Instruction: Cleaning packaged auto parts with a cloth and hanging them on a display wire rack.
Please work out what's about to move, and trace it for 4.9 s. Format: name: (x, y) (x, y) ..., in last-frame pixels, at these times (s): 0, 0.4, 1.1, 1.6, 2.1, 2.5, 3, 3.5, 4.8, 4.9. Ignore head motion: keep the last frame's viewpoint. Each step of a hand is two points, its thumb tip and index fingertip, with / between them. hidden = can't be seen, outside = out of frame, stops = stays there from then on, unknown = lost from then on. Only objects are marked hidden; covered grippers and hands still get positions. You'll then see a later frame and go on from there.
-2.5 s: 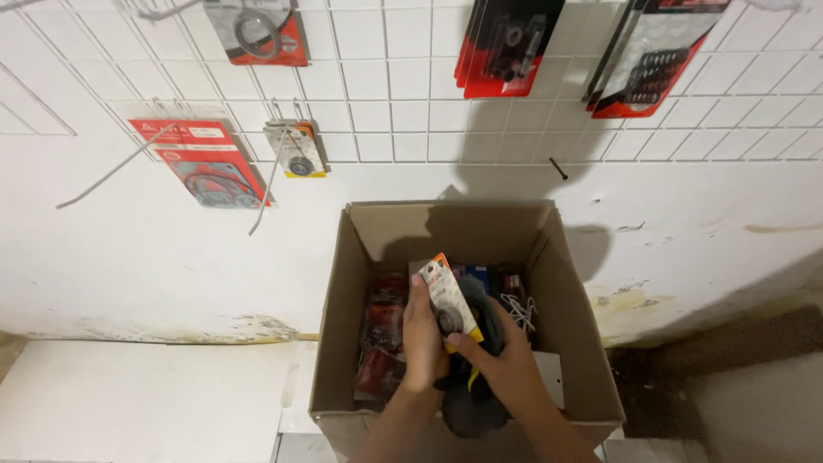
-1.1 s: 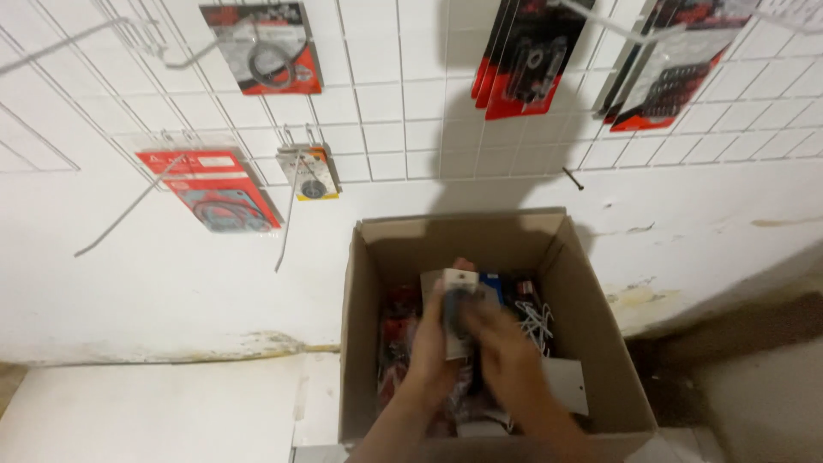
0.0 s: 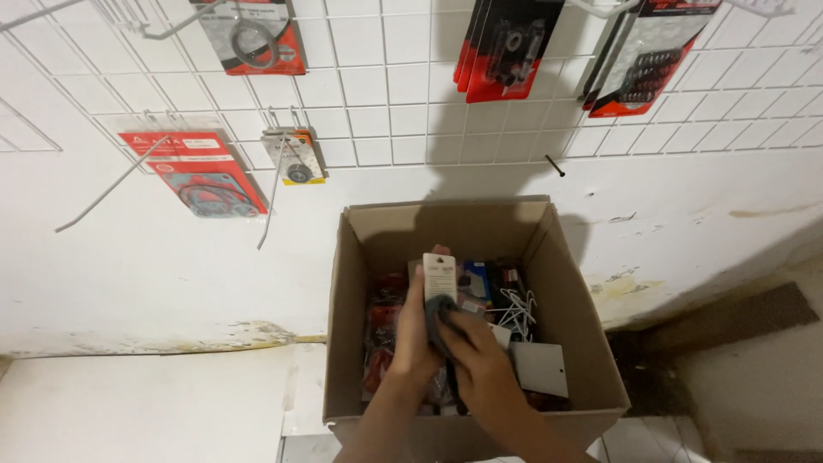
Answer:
small white and yellow bearing blister pack: (440, 289) (449, 285) (465, 311) (453, 293) (446, 290) (444, 289) (427, 295) (431, 292) (443, 294) (441, 295)
dark grey cleaning cloth: (446, 329) (457, 321) (478, 274) (467, 305) (457, 325) (456, 326) (434, 338) (439, 335) (507, 320) (514, 306)
left hand: (421, 270)/(446, 249) (428, 270)/(459, 254) (446, 283)/(475, 285) (434, 266)/(463, 272) (425, 279)/(455, 259) (424, 278)/(454, 255) (403, 274)/(433, 256) (414, 283)/(438, 257) (430, 293)/(439, 273) (434, 284)/(426, 276)
right hand: (455, 358)/(438, 324) (457, 346)/(439, 314) (492, 294)/(468, 266) (466, 318)/(443, 299) (454, 357)/(430, 329) (457, 350)/(431, 332) (443, 368)/(412, 347) (449, 357)/(423, 334) (519, 295)/(527, 280) (527, 278)/(536, 261)

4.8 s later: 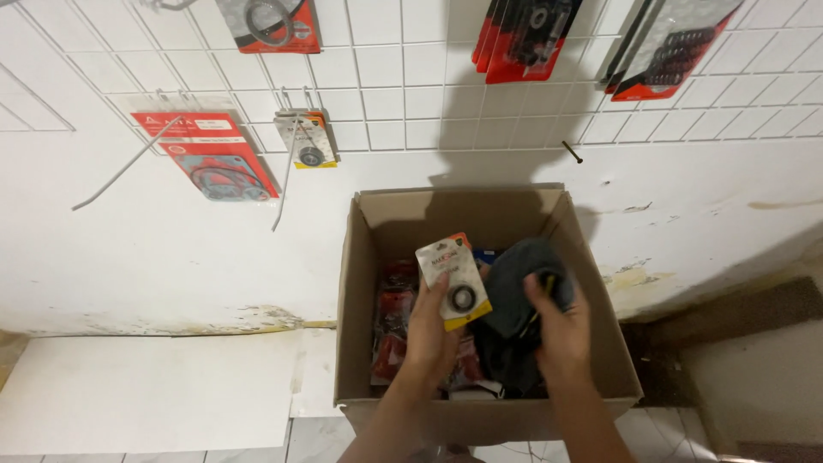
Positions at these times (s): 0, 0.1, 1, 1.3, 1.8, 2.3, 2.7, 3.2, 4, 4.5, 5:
small white and yellow bearing blister pack: (454, 280) (452, 282) (457, 308) (453, 308) (450, 300) (462, 278) (437, 266) (449, 258) (448, 253) (442, 270) (456, 278)
dark grey cleaning cloth: (518, 309) (526, 295) (495, 274) (484, 273) (480, 265) (500, 257) (480, 307) (464, 286) (472, 314) (479, 324) (453, 327)
left hand: (442, 279)/(450, 260) (446, 271)/(436, 263) (437, 268)/(478, 272) (476, 277)/(466, 255) (461, 267)/(459, 253) (432, 260)/(469, 259) (410, 257)/(443, 241) (429, 263)/(465, 260) (441, 265)/(447, 242) (422, 280)/(438, 255) (430, 283)/(461, 296)
right hand: (531, 284)/(539, 268) (541, 267)/(550, 250) (489, 290)/(463, 281) (475, 291)/(453, 287) (470, 279)/(444, 276) (497, 288)/(479, 261) (478, 338)/(466, 304) (462, 315)/(452, 293) (483, 281)/(474, 258) (481, 328)/(473, 279) (456, 334)/(443, 298)

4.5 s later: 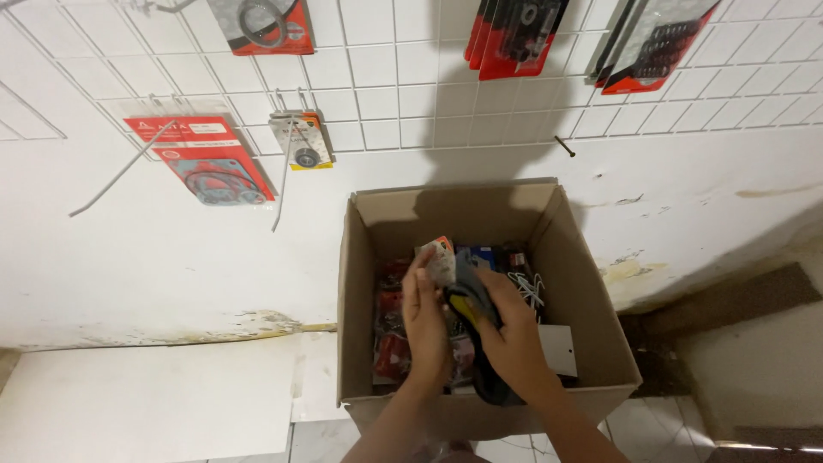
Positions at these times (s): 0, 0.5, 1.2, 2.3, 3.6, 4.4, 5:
small white and yellow bearing blister pack: (440, 264) (453, 271) (458, 247) (482, 298) hidden (468, 299) (465, 237)
dark grey cleaning cloth: (478, 315) (453, 320) (472, 266) (502, 290) (477, 271) (494, 278) (463, 309)
left hand: (421, 275)/(435, 249) (428, 277)/(459, 289) (446, 227)/(450, 211) (487, 311)/(483, 277) (460, 293)/(490, 278) (472, 299)/(493, 291) (448, 274)/(479, 275)
right hand: (481, 319)/(471, 271) (456, 327)/(442, 291) (480, 256)/(469, 226) (478, 321)/(513, 254) (488, 283)/(501, 237) (502, 279)/(516, 229) (471, 304)/(470, 253)

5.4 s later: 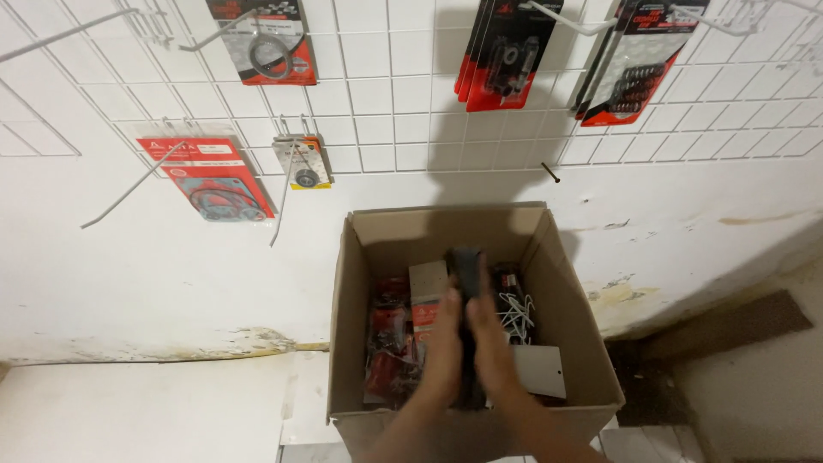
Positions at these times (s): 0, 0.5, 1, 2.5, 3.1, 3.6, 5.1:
small white and yellow bearing blister pack: (453, 256) (453, 260) (453, 263) hidden (459, 265) (457, 273) hidden
dark grey cleaning cloth: (467, 315) (474, 332) (459, 347) (457, 332) (454, 348) (468, 342) (446, 302)
left hand: (452, 297)/(468, 277) (467, 302)/(470, 274) (445, 290)/(440, 284) (444, 303)/(455, 286) (439, 299)/(454, 297) (444, 296)/(448, 261) (432, 314)/(460, 306)
right hand: (479, 293)/(471, 262) (485, 308)/(484, 298) (460, 308)/(472, 288) (470, 297)/(473, 265) (460, 321)/(470, 285) (451, 313)/(465, 292) (459, 318)/(454, 276)

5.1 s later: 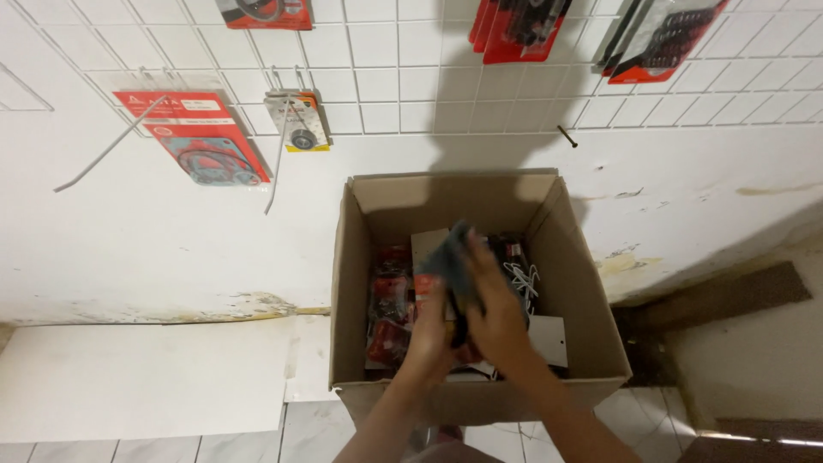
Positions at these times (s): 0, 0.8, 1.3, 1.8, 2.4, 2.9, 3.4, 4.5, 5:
small white and yellow bearing blister pack: hidden (440, 266) (447, 279) (454, 292) (450, 243) (449, 244) (462, 293) (382, 241) (294, 243)
dark grey cleaning cloth: (453, 273) (479, 310) (449, 293) (481, 263) (445, 292) (447, 287) (472, 255) (454, 305) (454, 305)
left hand: (437, 284)/(465, 277) (417, 264)/(441, 241) (447, 288)/(476, 278) (463, 292)/(492, 282) (432, 283)/(472, 286) (430, 284)/(460, 276) (471, 267)/(464, 262) (366, 236)/(372, 232) (254, 234)/(260, 234)
right hand: (466, 289)/(462, 245) (486, 340)/(474, 297) (464, 315)/(459, 264) (483, 277)/(494, 237) (456, 324)/(452, 276) (461, 315)/(460, 267) (491, 262)/(478, 221) (402, 229)/(403, 227) (309, 230)/(306, 219)

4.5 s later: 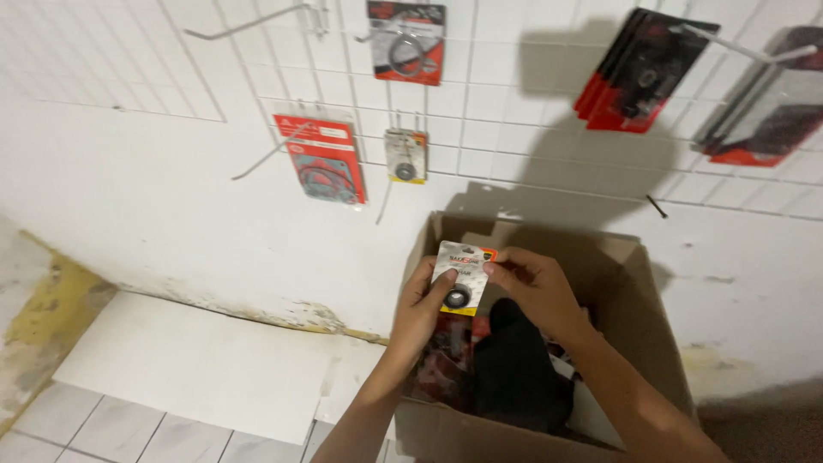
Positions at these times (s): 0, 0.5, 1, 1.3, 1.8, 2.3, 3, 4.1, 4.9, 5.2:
small white and yellow bearing blister pack: (462, 278) (383, 264) (376, 247) (380, 238) (393, 201) (399, 171) stops
dark grey cleaning cloth: (517, 369) (517, 369) (517, 369) (517, 369) (517, 369) (517, 369) (517, 369) (545, 372) (610, 334) (607, 316)
left hand: (454, 270)/(459, 267) (357, 248)/(361, 249) (351, 231)/(354, 230) (356, 220)/(359, 218) (371, 185)/(372, 183) (381, 153)/(380, 152) (378, 161)/(373, 160) (504, 322)/(498, 319) (535, 379)/(518, 352) (531, 344)/(526, 331)
right hand: (485, 270)/(485, 269) (402, 254)/(401, 245) (392, 238)/(394, 225) (394, 227)/(394, 218) (408, 192)/(407, 187) (415, 159)/(417, 156) (427, 167)/(425, 162) (568, 350)/(567, 349) (662, 279)/(657, 289) (612, 305)/(679, 274)

